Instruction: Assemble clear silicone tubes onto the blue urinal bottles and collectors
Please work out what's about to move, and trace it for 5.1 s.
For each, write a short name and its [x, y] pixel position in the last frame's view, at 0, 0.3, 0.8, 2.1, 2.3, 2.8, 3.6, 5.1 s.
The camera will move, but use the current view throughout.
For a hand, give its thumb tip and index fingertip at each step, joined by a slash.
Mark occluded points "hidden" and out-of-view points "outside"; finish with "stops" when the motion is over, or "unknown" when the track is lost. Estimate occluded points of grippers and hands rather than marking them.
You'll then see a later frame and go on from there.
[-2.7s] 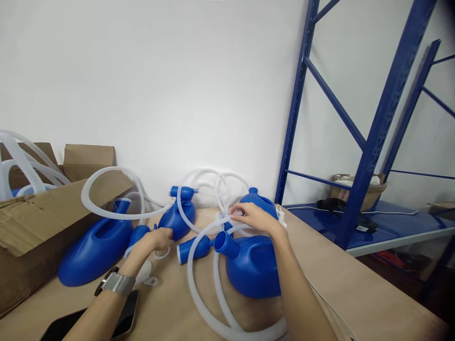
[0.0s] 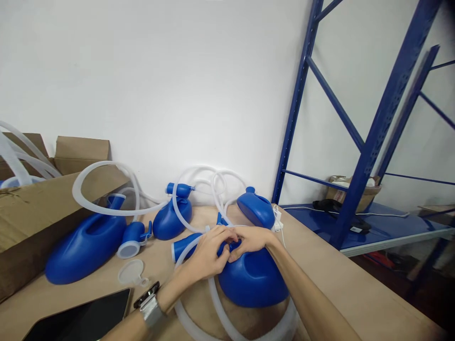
blue collector with hook handle: [186, 248] [186, 248] [186, 248] [171, 236] [161, 237] [157, 238] [150, 266] [133, 201]
large blue urinal bottle: [252, 277] [249, 277] [241, 269] stops
clear corrugated tube with cap: [181, 312] [181, 312] [181, 312] [158, 296] [157, 299] [164, 302] [203, 260] [215, 216]
small white sealing ring: [216, 242] [217, 243] [203, 241] stops
left hand: [227, 248]/[238, 244] [235, 253]/[230, 219] [197, 219]/[196, 220] [187, 214]/[186, 207] [184, 211]/[184, 208] [186, 209]/[188, 205] [190, 235]/[193, 223] [137, 184]/[135, 187]
right hand: [228, 266]/[231, 250] [227, 265]/[242, 250] [224, 236]/[221, 237] [207, 215]/[211, 221] [210, 216]/[209, 220] [245, 224]/[247, 222] [244, 178]/[241, 182] [269, 223]/[279, 232]

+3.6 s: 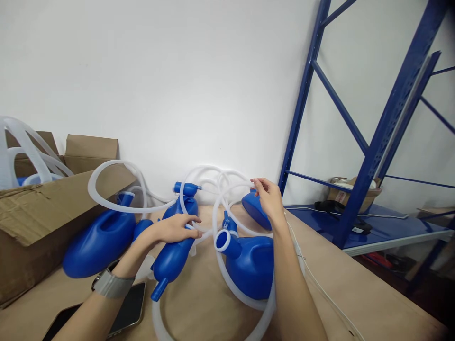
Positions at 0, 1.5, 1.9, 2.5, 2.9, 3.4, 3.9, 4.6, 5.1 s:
blue collector with hook handle: [171, 260] [155, 199] [130, 190] [136, 189] [134, 188] [137, 188] [176, 236] [179, 192] [188, 196]
clear corrugated tube with cap: [219, 256] [226, 214] [171, 223] [202, 283] [209, 250] [207, 292] [286, 242] [199, 255] [197, 276]
left hand: [202, 232]/[203, 221] [151, 183]/[149, 186] [127, 182]/[125, 182] [126, 193]/[134, 186] [126, 195]/[136, 184] [129, 188]/[137, 183] [199, 203]/[194, 185] [156, 174]/[159, 177] [172, 176]/[165, 176]
right hand: [254, 178]/[249, 182] [276, 222]/[285, 231] [280, 213]/[279, 225] [235, 304]/[200, 262] outside outside unknown

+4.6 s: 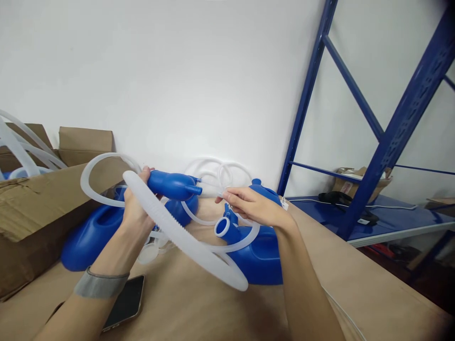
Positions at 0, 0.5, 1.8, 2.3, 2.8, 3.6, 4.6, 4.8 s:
blue collector with hook handle: [174, 185] [183, 189] [187, 182] [178, 180] stops
clear corrugated tube with cap: [196, 251] [192, 274] [171, 285] [192, 256] stops
left hand: [148, 165]/[152, 169] [165, 168]/[159, 168] [171, 168]/[157, 163] [158, 166]/[151, 167] [154, 166]/[147, 168] [156, 167]/[149, 169] stops
right hand: [222, 191]/[217, 205] [216, 195]/[222, 214] [220, 169]/[221, 201] [204, 213]/[206, 215] [211, 181]/[199, 190] [203, 181]/[203, 196] [199, 183]/[203, 200] [197, 182]/[201, 199]

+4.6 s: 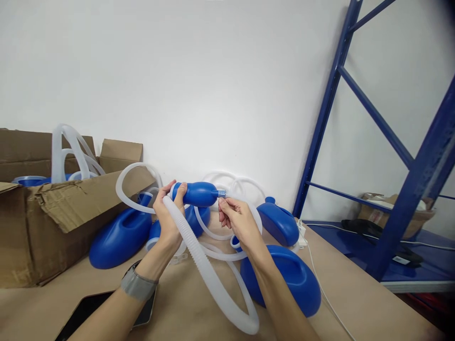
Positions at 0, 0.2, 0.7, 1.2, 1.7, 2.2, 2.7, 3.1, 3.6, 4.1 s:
clear corrugated tube with cap: [207, 271] [206, 268] [205, 261] [206, 260] [202, 255] [207, 260] [212, 262] [208, 259] [199, 272] [202, 268]
left hand: [184, 182]/[175, 180] [182, 181]/[175, 179] [182, 178]/[173, 172] [183, 178]/[175, 170] [178, 175]/[170, 171] [184, 178]/[176, 171] [188, 180]/[179, 172] [181, 178]/[173, 172] [186, 180]/[180, 169] [188, 183]/[180, 172]
right hand: [217, 197]/[220, 213] [216, 196]/[219, 212] [214, 197]/[217, 213] [219, 194]/[211, 209] [218, 195]/[213, 205] [216, 200]/[218, 209] [222, 194]/[224, 204] [233, 192]/[229, 203] [227, 204]/[224, 216] [225, 203]/[229, 206]

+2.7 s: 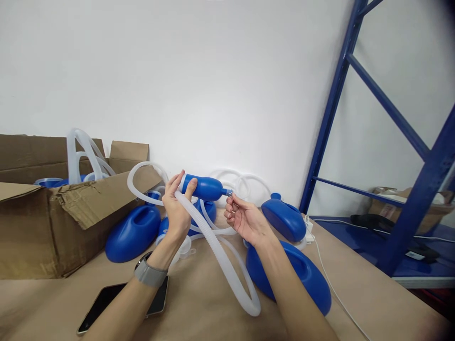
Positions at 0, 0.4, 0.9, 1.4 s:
clear corrugated tube with cap: [220, 256] [216, 253] [208, 265] [211, 261]
right hand: [227, 191]/[230, 201] [239, 189]/[235, 199] [233, 201]/[230, 212] [231, 200]/[235, 203]

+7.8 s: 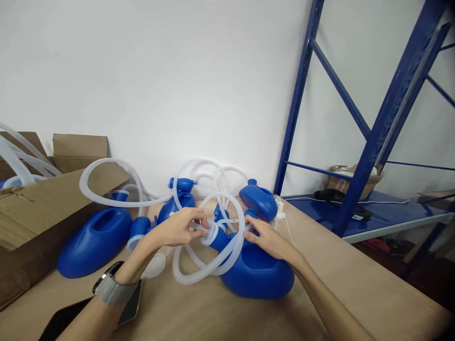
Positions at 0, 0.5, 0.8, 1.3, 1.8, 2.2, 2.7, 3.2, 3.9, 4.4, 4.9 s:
blue collector with hook handle: [250, 218] [245, 218] [251, 213] [251, 212] [259, 215] [259, 213] [266, 218] stops
large blue urinal bottle: [256, 267] [253, 267] [253, 267] [253, 267] [255, 270] [258, 274] stops
clear corrugated tube with cap: [219, 262] [224, 278] [226, 287] [226, 285] [226, 273] [229, 279] [231, 272] [232, 277] [234, 278] [234, 278] [223, 261]
left hand: [210, 232]/[209, 233] [210, 244]/[216, 219] [214, 248]/[219, 227] [217, 247]/[217, 231] [227, 254]/[209, 229] [226, 244]/[216, 221] [227, 242]/[219, 213] [214, 241]/[206, 231] [226, 239]/[216, 211] [224, 233]/[218, 212] [227, 226]/[230, 228]
right hand: [240, 230]/[243, 231] [252, 229]/[242, 210] [243, 233]/[244, 229] [245, 230]/[245, 227] [240, 233]/[245, 227] [244, 239]/[247, 232] [247, 235]/[250, 230] [247, 235]/[250, 230] [251, 238]/[250, 231] [250, 239]/[248, 231] [238, 225]/[249, 232]

